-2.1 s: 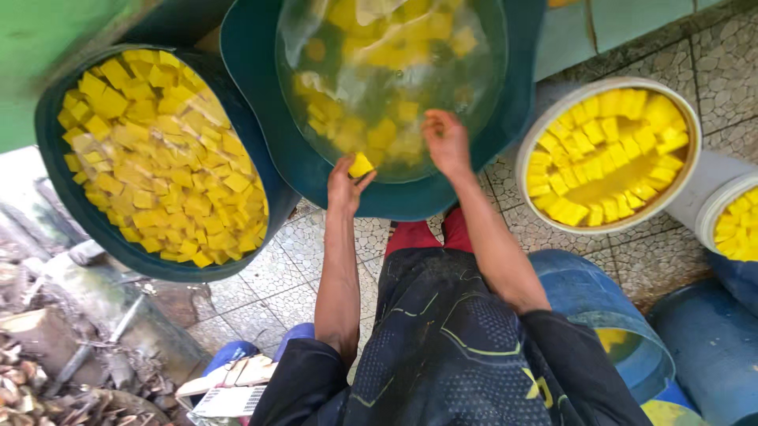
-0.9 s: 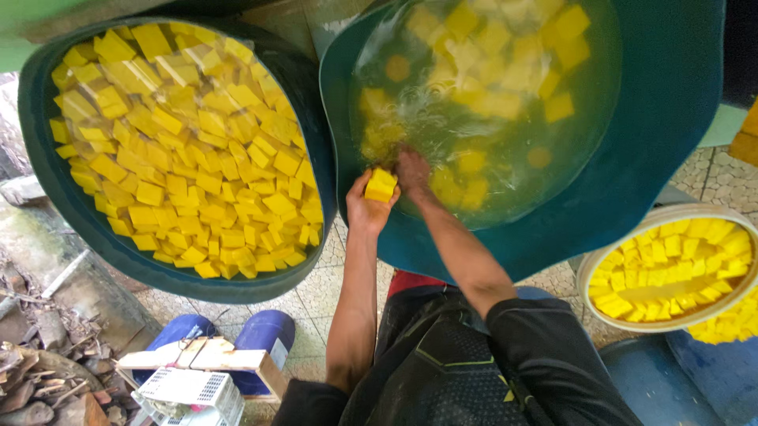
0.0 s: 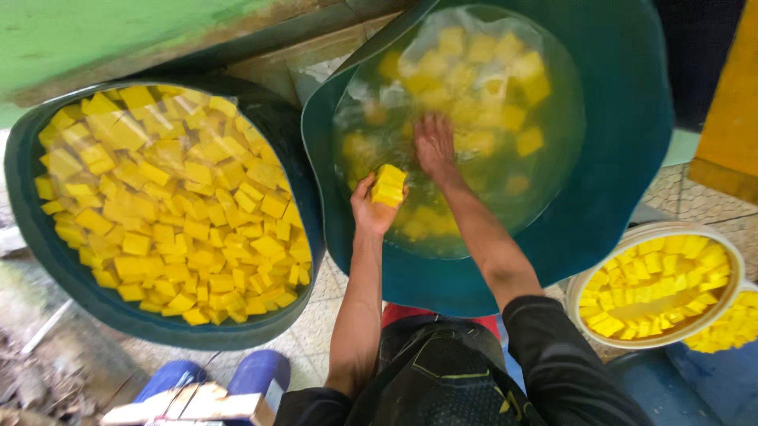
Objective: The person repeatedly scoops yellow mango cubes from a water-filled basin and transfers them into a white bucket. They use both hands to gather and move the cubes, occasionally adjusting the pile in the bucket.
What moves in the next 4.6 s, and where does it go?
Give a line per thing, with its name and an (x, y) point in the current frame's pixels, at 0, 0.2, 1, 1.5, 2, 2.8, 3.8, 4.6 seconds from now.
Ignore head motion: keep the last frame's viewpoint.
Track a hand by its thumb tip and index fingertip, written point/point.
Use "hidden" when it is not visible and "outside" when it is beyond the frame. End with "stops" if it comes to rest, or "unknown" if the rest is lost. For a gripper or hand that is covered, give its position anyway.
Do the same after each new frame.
stack of yellow cubes: (388, 186) (385, 187) (459, 211) (572, 295) (602, 291) hidden hidden hidden
stack of yellow cubes: hidden hidden hidden hidden hidden hidden (424, 198) (406, 190)
left hand: (369, 165)/(386, 156) (364, 169)/(386, 158) (425, 185)/(457, 174) (577, 279)/(589, 257) (498, 273)/(504, 258) (381, 214)/(382, 201) (408, 168)/(417, 168) (390, 172)/(401, 167)
right hand: (411, 120)/(410, 98) (402, 111)/(413, 98) (457, 242)/(489, 199) (550, 310)/(568, 269) (580, 307)/(627, 281) (619, 273)/(645, 262) (427, 184)/(439, 172) (447, 159)/(461, 135)

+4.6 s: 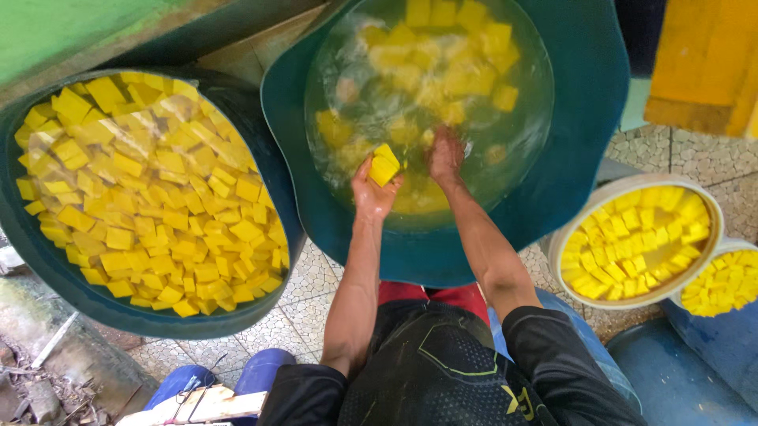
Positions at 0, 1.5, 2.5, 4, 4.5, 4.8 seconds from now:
stack of yellow cubes: (384, 164) (598, 267) hidden hidden hidden hidden
yellow cube: hidden hidden hidden (392, 206) (462, 224) (497, 244)
yellow cube: hidden hidden (464, 129) (597, 275) (607, 279) (601, 282)
left hand: (366, 147)/(377, 142) (594, 289)/(598, 259) (418, 152)/(405, 128) (399, 201)/(386, 180) (467, 224)/(463, 201) (505, 243)/(504, 222)
right hand: (423, 131)/(434, 104) (615, 259)/(647, 229) (459, 119)/(475, 107) (594, 271)/(611, 268) (604, 269)/(618, 277) (633, 281)/(619, 273)

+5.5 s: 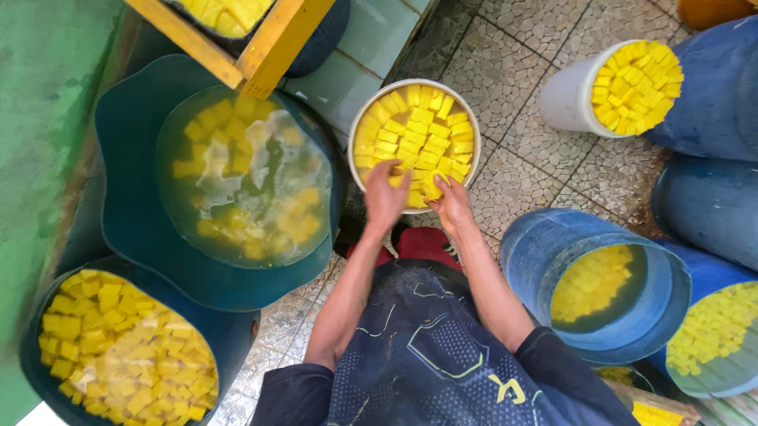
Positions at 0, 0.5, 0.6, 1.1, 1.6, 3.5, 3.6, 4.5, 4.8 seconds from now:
yellow cube: (434, 187) (477, 165) (469, 153) (412, 106) (395, 117) hidden hidden hidden hidden
left hand: (406, 176)/(396, 164) (394, 144)/(389, 115) (397, 142)/(396, 112) (394, 147)/(396, 118) (393, 144)/(397, 125) (293, 255)/(288, 245) (287, 256)/(282, 244) (261, 230)/(241, 208) (262, 223)/(237, 205)
right hand: (436, 177)/(431, 171) (477, 162)/(478, 154) (467, 150)/(472, 138) (407, 111)/(408, 92) (402, 120)/(388, 107) (370, 157)/(369, 159) (326, 226)/(328, 221) (284, 211)/(281, 197) (292, 217)/(294, 209)

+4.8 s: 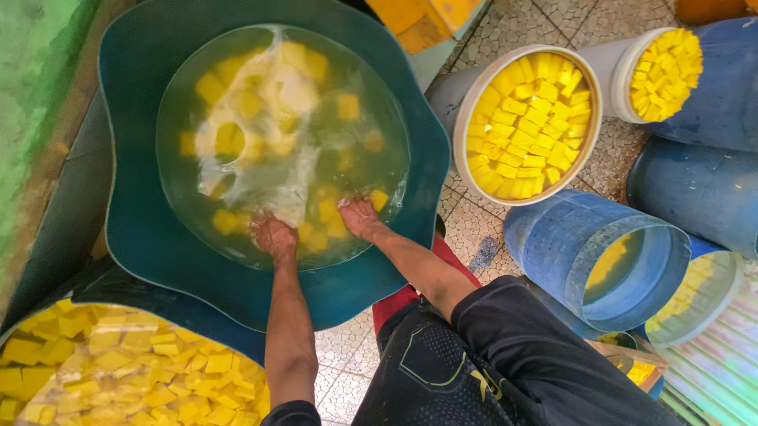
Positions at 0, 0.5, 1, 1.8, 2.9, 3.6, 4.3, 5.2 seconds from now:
yellow cube: hidden (469, 157) (479, 122) stops
yellow cube: hidden (300, 225) (473, 154) (502, 102) (502, 102) hidden hidden hidden
yellow cube: hidden hidden hidden hidden (472, 169) (474, 161) (476, 153) (476, 153)
left hand: (292, 215)/(257, 193) (302, 209)/(287, 199) (475, 165)/(464, 142) (339, 204)/(313, 186) (357, 218)/(344, 204) (478, 174)/(477, 150) (436, 199)/(429, 187) (380, 225)/(370, 215)
right hand: (338, 208)/(337, 198) (457, 160)/(461, 138) (495, 156)/(484, 140) (344, 186)/(340, 157) (470, 165)/(476, 152) (488, 100)/(503, 88) (483, 107)/(496, 87) (498, 111)/(510, 96)

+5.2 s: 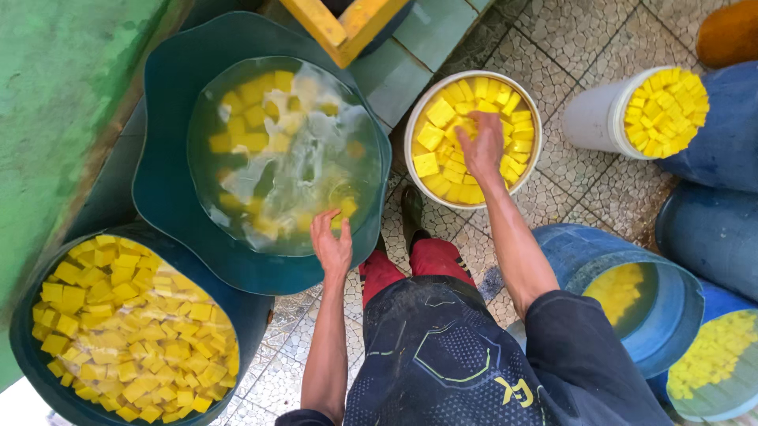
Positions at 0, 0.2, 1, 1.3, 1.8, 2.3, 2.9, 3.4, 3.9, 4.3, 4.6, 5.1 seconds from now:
yellow cube: hidden (469, 129) outside hidden hidden hidden hidden hidden hidden hidden hidden hidden
yellow cube: hidden hidden hidden hidden hidden hidden (307, 183) (495, 124) hidden hidden hidden hidden
yellow cube: hidden hidden hidden hidden hidden hidden (279, 214) (451, 162) hidden hidden hidden hidden
left hand: (345, 221)/(337, 211) (323, 231)/(316, 223) (282, 221)/(276, 216) (275, 204)/(263, 199) (256, 140)/(223, 110) (256, 156)/(250, 153) (280, 212)/(276, 197) (448, 171)/(450, 149) (333, 197)/(323, 188) (290, 148)/(268, 129) (307, 156)/(296, 133) (301, 173)/(288, 161)
right hand: (459, 131)/(470, 119) (459, 124)/(469, 114) outside outside (267, 137)/(263, 114) (292, 160)/(292, 144) (306, 168)/(294, 164) (484, 127)/(493, 112) (407, 160)/(408, 150) (285, 117)/(282, 97) (298, 137)/(293, 119) (293, 167)/(303, 166)

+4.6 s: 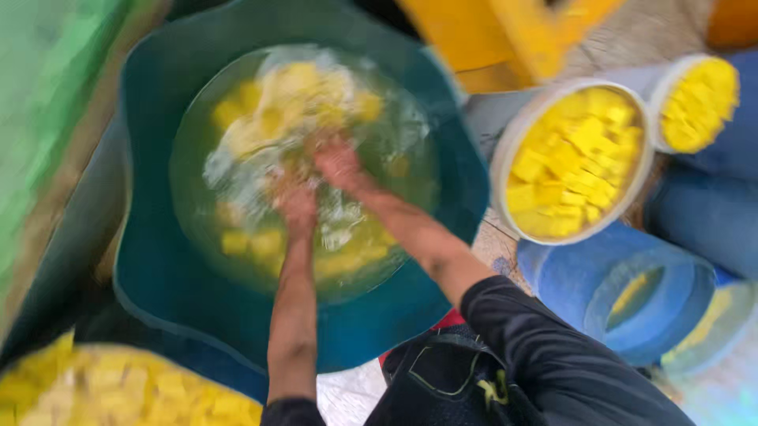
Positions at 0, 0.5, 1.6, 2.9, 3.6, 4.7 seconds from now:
yellow cube: hidden (338, 200) (535, 132) hidden hidden hidden
yellow cube: hidden hidden (504, 215) (530, 192) hidden hidden
left hand: (320, 176)/(303, 147) (313, 198)/(294, 184) (517, 218)/(503, 195) (551, 209)/(534, 171) (535, 156)/(516, 130) (320, 284)/(309, 280)
right hand: (310, 155)/(300, 131) (314, 201)/(322, 193) (526, 135)/(546, 121) (529, 176)/(515, 164) (535, 111)/(559, 88) (592, 4)/outside

